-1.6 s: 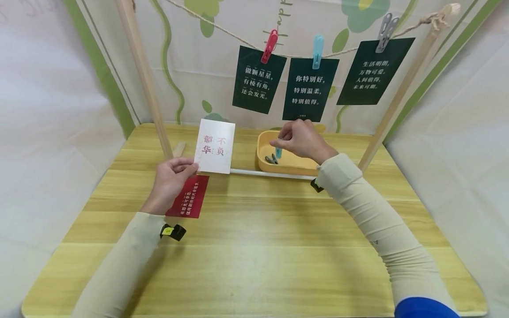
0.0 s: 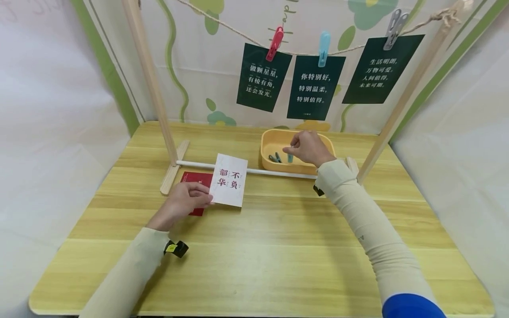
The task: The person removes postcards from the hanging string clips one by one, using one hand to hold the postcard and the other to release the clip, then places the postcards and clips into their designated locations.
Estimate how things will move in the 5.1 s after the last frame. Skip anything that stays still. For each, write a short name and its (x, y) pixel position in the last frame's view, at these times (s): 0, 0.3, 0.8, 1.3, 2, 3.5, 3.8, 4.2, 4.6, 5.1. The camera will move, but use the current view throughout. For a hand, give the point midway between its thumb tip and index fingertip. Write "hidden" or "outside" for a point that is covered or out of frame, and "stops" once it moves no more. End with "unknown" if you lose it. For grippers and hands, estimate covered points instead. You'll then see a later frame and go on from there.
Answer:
white postcard with red characters: (229, 180) (232, 188) (231, 193) stops
left hand: (210, 196) (212, 204) (212, 210) (211, 212) (210, 195) (213, 151) (215, 144) (218, 135) (222, 127) (225, 122)
right hand: (288, 150) (290, 150) (288, 151) (288, 153) (286, 149) (282, 143) (283, 135) (286, 124) (285, 113) (288, 99)

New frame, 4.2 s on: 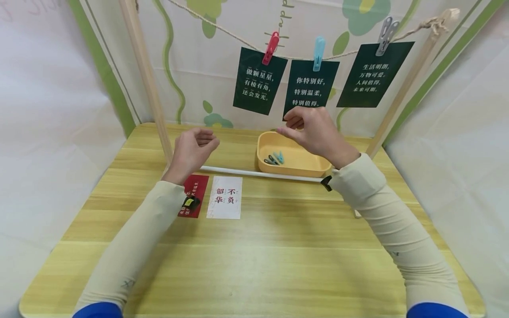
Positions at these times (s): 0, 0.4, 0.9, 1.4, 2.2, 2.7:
left hand: (214, 137) (218, 129) (221, 124) (226, 118) (232, 103) (236, 100)
right hand: (282, 126) (281, 116) (284, 102) (284, 83) (286, 51) (284, 30)

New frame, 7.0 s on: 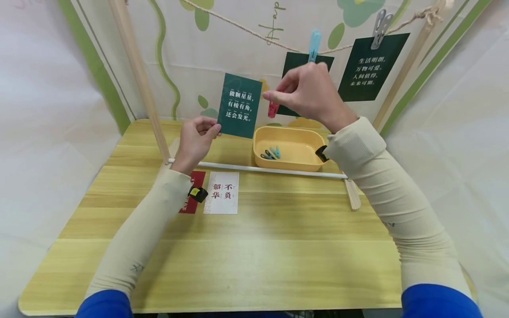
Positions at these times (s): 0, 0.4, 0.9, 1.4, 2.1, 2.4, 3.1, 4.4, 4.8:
green postcard reading 做颗星星: (239, 106) (237, 117) (239, 128) (244, 138) (252, 155) (254, 163) (259, 185) (259, 197) (260, 197)
red clip: (274, 108) (280, 124) (285, 138) (289, 146) (296, 145) (297, 146) (296, 148) stops
left hand: (218, 123) (217, 133) (220, 144) (225, 154) (233, 170) (236, 179) (241, 202) (242, 214) (243, 203)
right hand: (271, 94) (279, 114) (283, 130) (287, 138) (295, 138) (296, 139) (295, 144) stops

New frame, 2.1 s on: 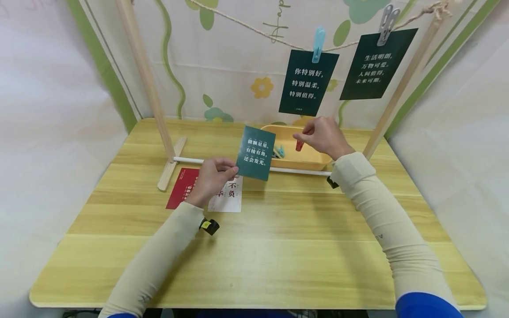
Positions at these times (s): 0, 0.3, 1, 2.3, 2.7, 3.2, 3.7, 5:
green postcard reading 做颗星星: (256, 154) (258, 162) (263, 184) (263, 195) stops
left hand: (237, 168) (240, 178) (245, 200) (245, 213) (247, 202) (248, 182) (248, 160) (266, 115)
right hand: (299, 137) (301, 138) (299, 142) (296, 143) (297, 141) (299, 139) (304, 137) (328, 65)

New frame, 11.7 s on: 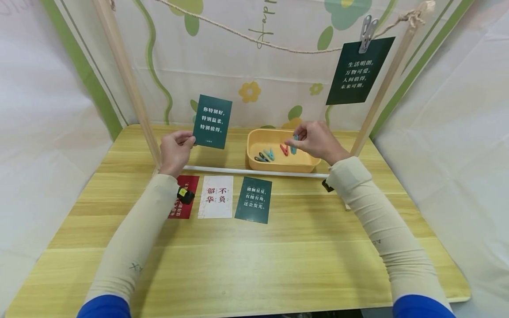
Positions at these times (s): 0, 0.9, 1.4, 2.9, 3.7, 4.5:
green postcard reading 你特别好: (212, 122) (201, 130) (198, 134) (196, 150) stops
light blue clip: (293, 146) (295, 153) (292, 157) (287, 160) stops
left hand: (192, 134) (181, 140) (179, 141) (176, 154) (181, 151) (192, 147)
right hand: (291, 142) (292, 148) (289, 154) (289, 160) (290, 148) (292, 145)

